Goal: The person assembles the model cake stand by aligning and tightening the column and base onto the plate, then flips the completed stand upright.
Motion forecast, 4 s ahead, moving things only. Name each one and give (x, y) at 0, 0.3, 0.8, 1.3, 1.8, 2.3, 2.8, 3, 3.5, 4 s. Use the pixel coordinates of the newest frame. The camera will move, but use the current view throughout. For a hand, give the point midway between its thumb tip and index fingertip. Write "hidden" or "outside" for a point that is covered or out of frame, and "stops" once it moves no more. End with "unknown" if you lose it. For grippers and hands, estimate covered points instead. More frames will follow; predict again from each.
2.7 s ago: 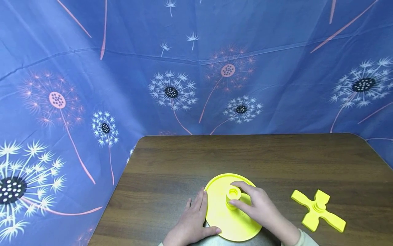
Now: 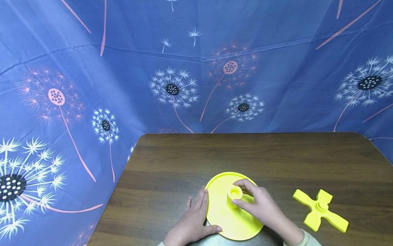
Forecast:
right hand: (238, 196) (237, 196) (237, 191) (236, 196) (237, 193) (237, 194) (236, 196) (236, 196) (236, 195) (296, 193)

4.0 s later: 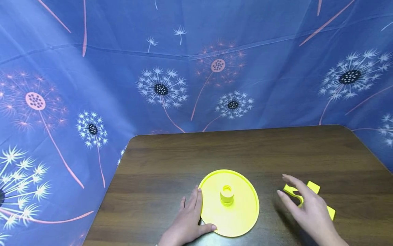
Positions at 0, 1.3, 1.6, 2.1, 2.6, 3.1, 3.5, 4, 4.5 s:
yellow cross-shaped base: (309, 197) (305, 194) (285, 192) (253, 186) (239, 185) (226, 183) (224, 185) (223, 187) (226, 188)
right hand: (286, 187) (319, 197) (298, 190) (263, 182) (241, 184) (221, 196) (219, 202) (234, 179) (249, 178)

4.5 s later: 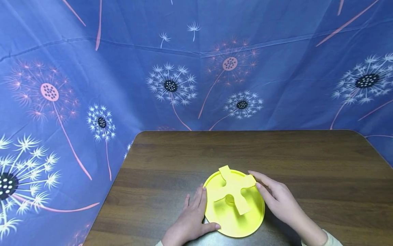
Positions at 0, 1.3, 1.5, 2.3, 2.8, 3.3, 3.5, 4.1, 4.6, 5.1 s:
right hand: (257, 180) (262, 189) (261, 181) (253, 207) (248, 211) (262, 185) (261, 186) (258, 205) (247, 211) (262, 185)

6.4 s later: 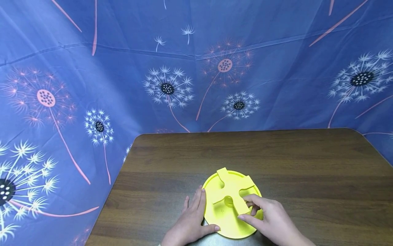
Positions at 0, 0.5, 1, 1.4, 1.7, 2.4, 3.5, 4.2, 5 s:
yellow cross-shaped base: (232, 189) (231, 189) (231, 189) (231, 189) (231, 188) (232, 189) (232, 190) (232, 189) (230, 174)
right hand: (246, 214) (256, 192) (251, 179) (253, 183) (256, 189) (253, 192) (254, 194) (262, 209) (264, 204)

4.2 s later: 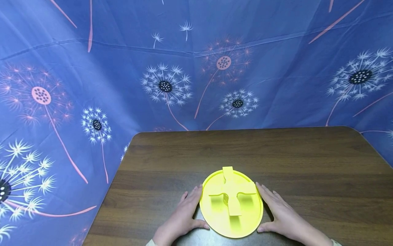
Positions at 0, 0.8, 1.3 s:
yellow round plate: (232, 204) (232, 203) (232, 195)
yellow threaded column: (225, 200) (230, 198) (231, 183)
yellow cross-shaped base: (232, 189) (229, 173) (231, 160)
left hand: (210, 208) (206, 203) (204, 195)
right hand: (262, 208) (264, 203) (268, 196)

